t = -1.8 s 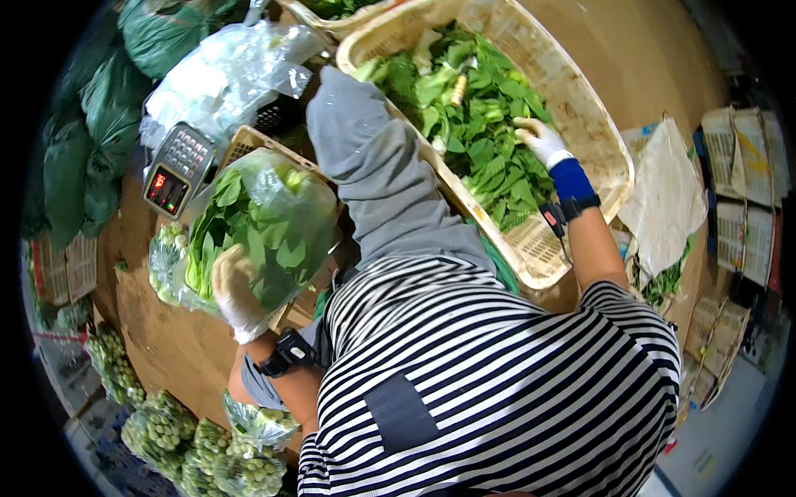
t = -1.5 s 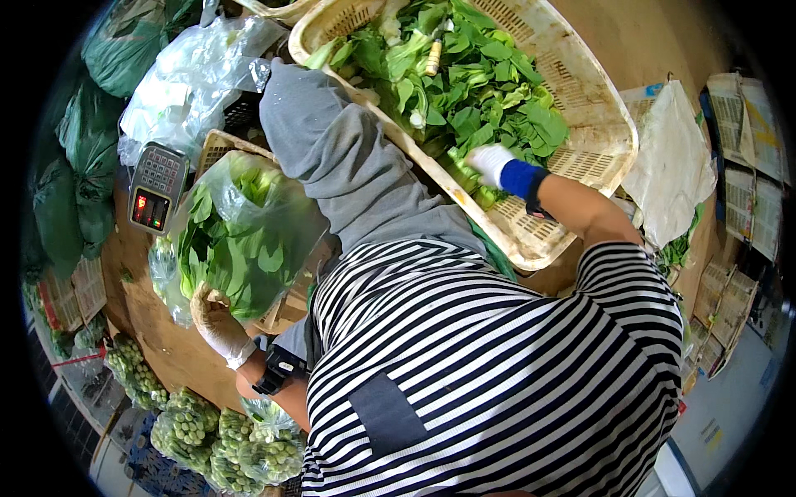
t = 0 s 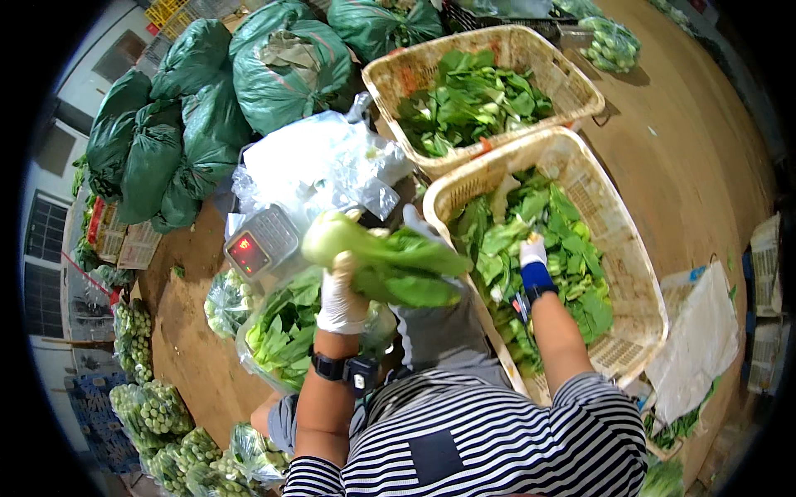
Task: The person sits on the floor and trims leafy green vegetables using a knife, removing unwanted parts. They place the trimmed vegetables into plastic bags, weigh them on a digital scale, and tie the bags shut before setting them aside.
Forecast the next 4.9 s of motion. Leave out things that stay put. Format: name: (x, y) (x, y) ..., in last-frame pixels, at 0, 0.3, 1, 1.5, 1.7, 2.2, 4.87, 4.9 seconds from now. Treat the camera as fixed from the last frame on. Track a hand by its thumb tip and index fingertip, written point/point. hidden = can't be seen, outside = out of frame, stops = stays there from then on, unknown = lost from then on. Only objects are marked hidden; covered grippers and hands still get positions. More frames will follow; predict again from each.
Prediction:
knife with pale handle: (534, 232) (541, 174) (462, 150) (468, 149) (477, 145) (482, 146) hidden hidden
head of bok choy: (379, 257) (467, 156) (447, 154) (451, 152) (458, 157) (460, 157) (407, 144) (402, 143)
left hand: (347, 253)/(354, 220) (495, 167)/(463, 138) (476, 169)/(461, 144) (474, 164)/(463, 147) (476, 166)/(459, 149) (476, 171)/(454, 150) (403, 136)/(435, 132) (395, 137)/(427, 132)
right hand: (523, 240)/(533, 234) (541, 191)/(531, 184) (482, 160)/(475, 139) (482, 155)/(477, 140) (488, 151)/(488, 140) (488, 150)/(489, 138) (496, 149)/(494, 152) (498, 145)/(493, 151)

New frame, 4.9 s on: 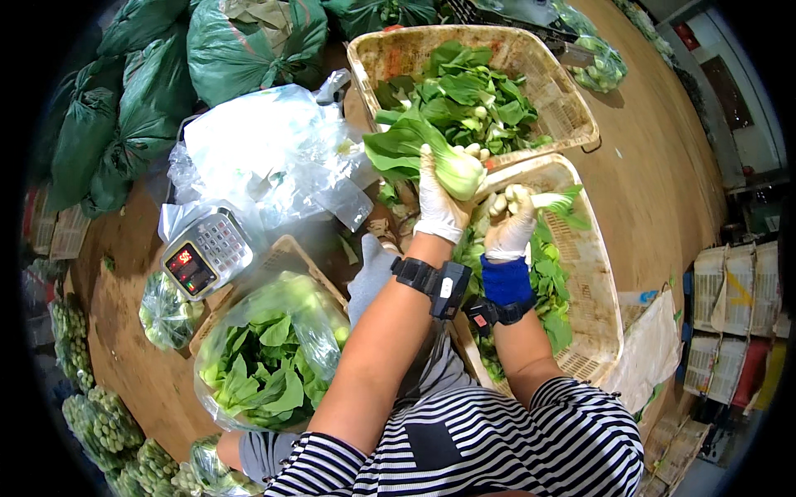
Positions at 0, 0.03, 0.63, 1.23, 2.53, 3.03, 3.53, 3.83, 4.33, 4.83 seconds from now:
head of bok choy: (425, 155) (419, 152) (487, 170) (360, 317) (420, 331) (464, 326) (471, 314) (457, 330) (297, 309) hidden
head of bok choy: hidden hidden hidden hidden hidden (272, 331) (276, 312) (261, 352) (182, 441) (271, 463)
left hand: (424, 145)/(461, 148) (412, 143)/(451, 145) (492, 227)/(499, 209) (340, 415)/(345, 388) (256, 419)/(251, 414) (284, 344)/(254, 326) (295, 323)/(285, 316) (242, 343)/(229, 331) (163, 465)/(154, 443) (231, 459)/(218, 440)
right hand: (526, 187)/(520, 187) (531, 185)/(522, 187) (529, 207)/(506, 204) (396, 374)/(390, 338) (451, 386)/(446, 340) (450, 380)/(425, 335) (455, 368)/(437, 321) (440, 377)/(406, 330) (327, 315)/(308, 285) (343, 485)/(273, 404)

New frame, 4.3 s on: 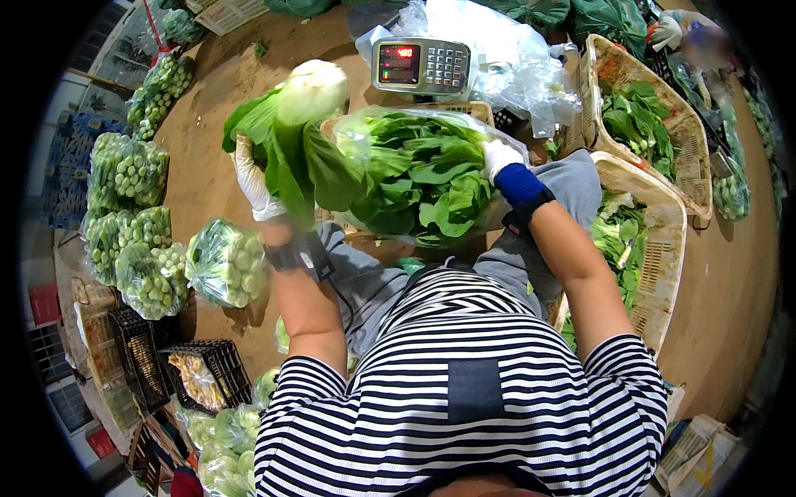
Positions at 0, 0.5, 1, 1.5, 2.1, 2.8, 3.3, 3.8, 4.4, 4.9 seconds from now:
head of bok choy: (296, 130) (420, 177) (489, 236) (608, 182) (595, 184) (580, 183) (443, 139) (445, 160) stops
head of bok choy: hidden hidden (385, 185) (388, 179) (386, 156) (277, 136) (299, 148) (327, 175) (606, 193) (589, 147)
left hand: (242, 135)/(258, 113) (364, 156)/(367, 136) (484, 232)/(490, 192) (369, 165)/(370, 138) (362, 174)/(358, 136) (270, 152)/(310, 138) (294, 166)/(335, 148) (358, 202)/(378, 175) (362, 255)/(361, 234) (442, 204)/(432, 169)
right hand: (480, 171)/(481, 142) (506, 220)/(486, 129) (524, 265)/(531, 191) (601, 212)/(576, 182) (585, 208)/(563, 181) (564, 203)/(544, 179) (439, 178)/(447, 190) (430, 258)/(426, 189) (574, 220)/(562, 186) (549, 182)/(543, 146)

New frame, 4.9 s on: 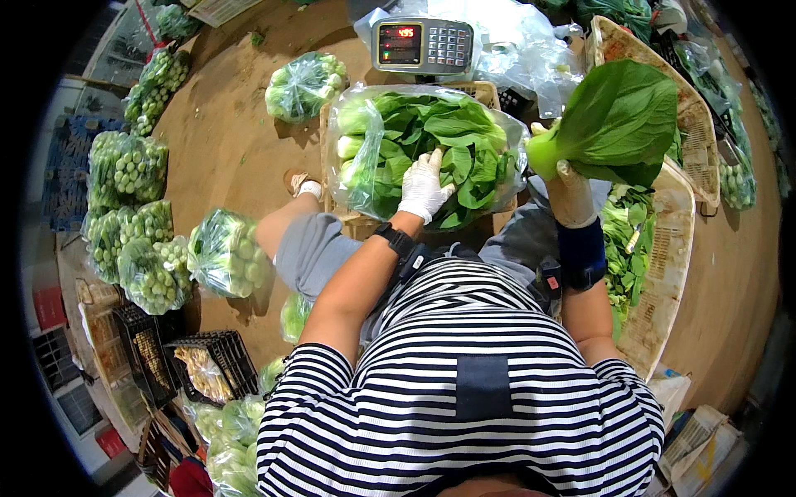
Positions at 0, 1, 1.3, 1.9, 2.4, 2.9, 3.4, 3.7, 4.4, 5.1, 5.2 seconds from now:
clear plastic bag of bok choy: (428, 152) (428, 152) (428, 152) (428, 152) (428, 152) (430, 161) (423, 155) (422, 154) (407, 116) (407, 130) (404, 123)
head of bok choy: (606, 127) (640, 154) (641, 156) (460, 167) (476, 181) (476, 181) hidden hidden hidden hidden hidden
head of bok choy: hidden hidden (462, 160) (312, 180) (513, 227) (614, 210) hidden hidden hidden hidden hidden
left hand: (449, 185)/(439, 149) (480, 138)/(457, 102) (465, 167)/(470, 153) (318, 188)/(323, 179) (503, 249)/(507, 187) (374, 165)/(340, 149) (352, 147)/(359, 144) (348, 173)/(360, 174) (339, 88)/(353, 100) (385, 120)/(404, 103) (413, 117)/(416, 92)
right hand: (562, 163)/(555, 126) (599, 179)/(592, 148) (599, 178)/(587, 151) (483, 186)/(479, 144) (569, 239)/(549, 206) (625, 203)/(628, 206) (508, 154)/(515, 157) (513, 167)/(500, 194) (376, 114)/(389, 86) (413, 106)/(408, 94) (410, 91)/(403, 82)

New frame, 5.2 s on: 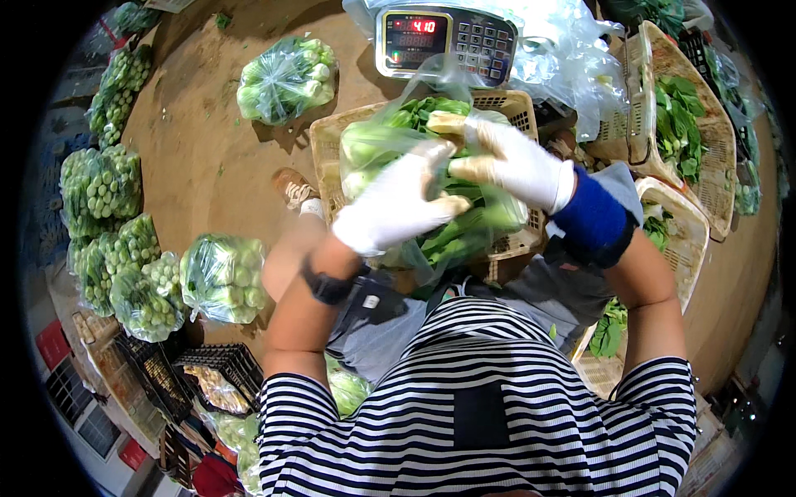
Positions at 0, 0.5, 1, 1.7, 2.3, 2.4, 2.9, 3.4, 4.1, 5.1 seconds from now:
clear plastic bag of bok choy: (433, 180) (425, 157) (430, 166) (415, 172) (419, 173) (420, 174) (423, 172) (426, 177) (424, 178) (405, 185)
left hand: (454, 195)/(456, 151) (466, 231)/(458, 189) (393, 197)/(377, 209) (442, 184)/(463, 142) (444, 168)/(444, 156) (441, 170)/(440, 159) (438, 194)/(434, 189) (450, 208)/(438, 209) (461, 240)/(450, 235) (432, 171)/(445, 172)
right hand: (456, 167)/(435, 128) (454, 213)/(422, 159) (503, 153)/(522, 166) (457, 175)/(449, 172) (465, 172)/(464, 168) (461, 172)/(462, 168) (453, 156)/(451, 142) (455, 135)/(450, 128) (412, 111)/(429, 125) (420, 150)/(431, 169)

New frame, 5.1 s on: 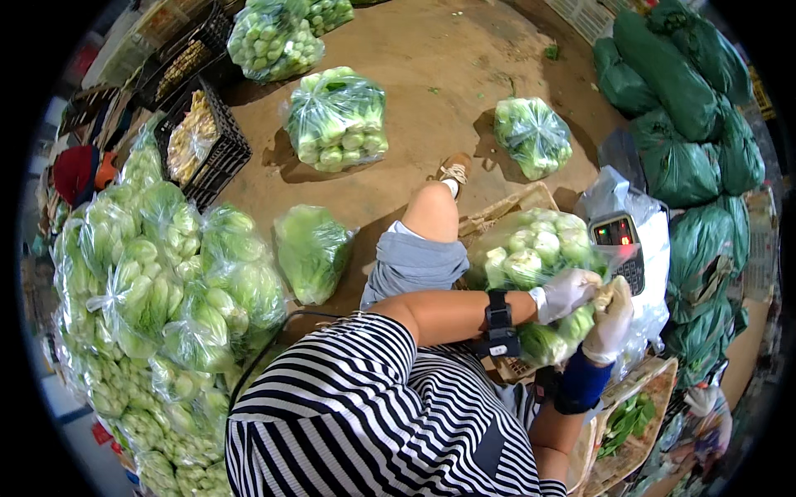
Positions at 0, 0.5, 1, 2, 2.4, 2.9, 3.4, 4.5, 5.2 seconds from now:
clear plastic bag of bok choy: (541, 273) (581, 205) (449, 79) (431, 102) stops
cream plastic basket of leaves: hidden hidden hidden (495, 465) (490, 460) (544, 472) stops
empty translucent plastic bag: (641, 236) (641, 236) (641, 236) (641, 236) (641, 236) (641, 236) (641, 236) (616, 262) (629, 268)
left hand: (594, 291)/(596, 298) (709, 133)/(704, 136) (485, 55)/(484, 61) (552, 217)/(555, 225) (525, 289)/(522, 295) (455, 194)/(462, 167) (462, 190)/(464, 163) (475, 201)/(478, 186) (476, 203)/(479, 192)
right hand: (618, 284)/(607, 292) (731, 123)/(722, 112) (479, 71)/(481, 60) outside outside (636, 349)/(637, 345) (620, 257)/(622, 258) (645, 258)/(647, 263) (690, 260)/(691, 267)

